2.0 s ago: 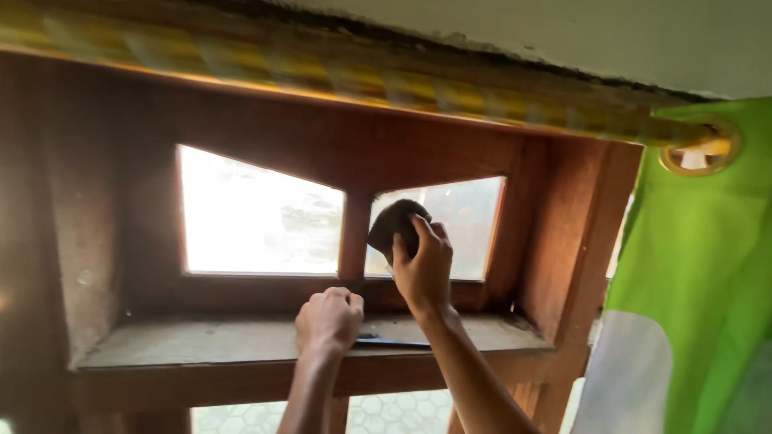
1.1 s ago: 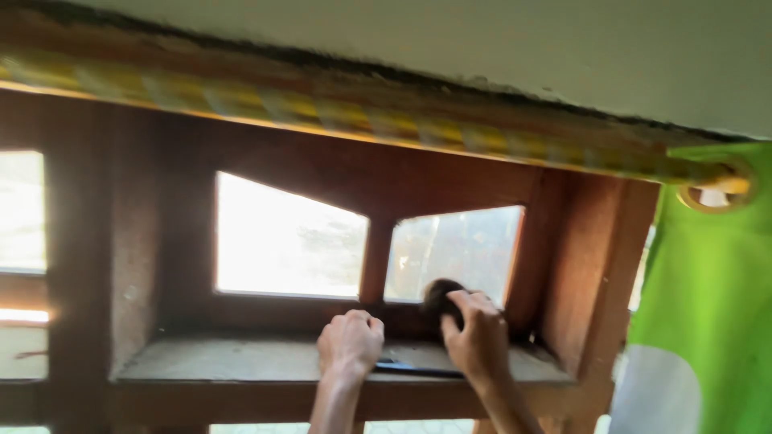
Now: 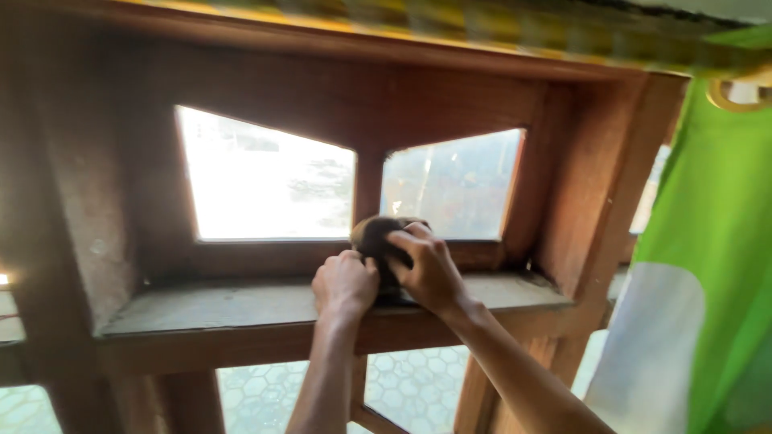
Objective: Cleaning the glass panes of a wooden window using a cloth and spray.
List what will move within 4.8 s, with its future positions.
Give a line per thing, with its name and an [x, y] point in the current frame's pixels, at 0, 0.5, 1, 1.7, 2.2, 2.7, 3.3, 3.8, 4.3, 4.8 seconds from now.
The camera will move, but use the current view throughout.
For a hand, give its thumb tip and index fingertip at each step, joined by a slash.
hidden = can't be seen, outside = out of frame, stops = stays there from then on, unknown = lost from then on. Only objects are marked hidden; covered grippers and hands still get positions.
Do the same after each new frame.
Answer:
dark brown cloth: [381, 246] [399, 202] [410, 194] [405, 221] [408, 184] [457, 152] [493, 212] [380, 255] [432, 253] [420, 259]
right hand: [390, 258]/[387, 234] [406, 204]/[412, 189] [414, 194]/[425, 179] [408, 224]/[416, 206] [414, 200]/[414, 177] [465, 166]/[467, 146] [495, 209]/[495, 198] [393, 264]/[393, 241] [435, 260]/[437, 233] [426, 266]/[429, 239]

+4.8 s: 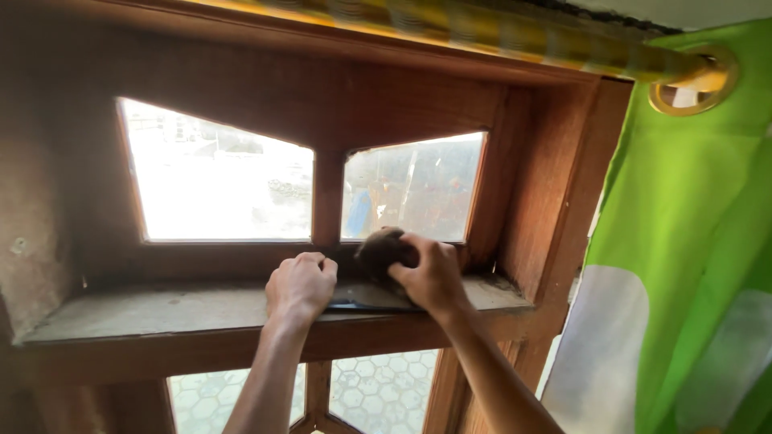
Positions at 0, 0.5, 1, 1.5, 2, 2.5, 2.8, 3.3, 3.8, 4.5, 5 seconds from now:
dark brown cloth: [384, 256] [381, 247] [355, 216] [303, 178] [303, 203] [356, 269] [363, 264] [397, 255] [485, 242] [529, 233] [527, 236]
left hand: [327, 260]/[325, 267] [318, 254]/[315, 265] [299, 249]/[292, 268] [310, 231]/[304, 249] [314, 236]/[305, 250] [340, 264]/[337, 276] [350, 264]/[343, 275] [384, 251]/[373, 265] [397, 244]/[383, 262] [399, 240]/[384, 261] [401, 241]/[391, 260]
right hand: [389, 263]/[393, 236] [390, 257]/[396, 233] [365, 217]/[364, 200] [305, 194]/[308, 165] [309, 213]/[309, 187] [371, 284]/[359, 267] [374, 280]/[359, 265] [413, 268]/[402, 253] [509, 253]/[486, 238] [550, 235]/[532, 224] [547, 245]/[528, 237]

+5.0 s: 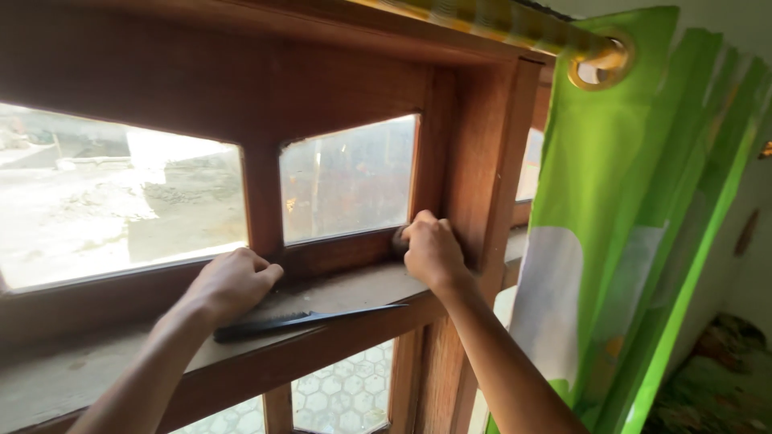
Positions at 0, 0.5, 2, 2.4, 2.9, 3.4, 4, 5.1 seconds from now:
dark brown cloth: [403, 241] [346, 255] [278, 251] [214, 276] [254, 294] [175, 312] [213, 313] [218, 338]
left hand: [278, 269]/[269, 291] [275, 267]/[264, 290] [245, 276]/[244, 289] [230, 277]/[204, 247] [262, 320]/[253, 266] [176, 346]/[206, 310] [230, 309]/[235, 315] [200, 356]/[218, 346]
right hand: [421, 247]/[404, 242] [367, 261]/[336, 252] [287, 247]/[286, 214] [295, 266]/[304, 283] [273, 295]/[295, 310] [285, 300]/[298, 314] [280, 304]/[292, 319] [262, 323]/[277, 335]

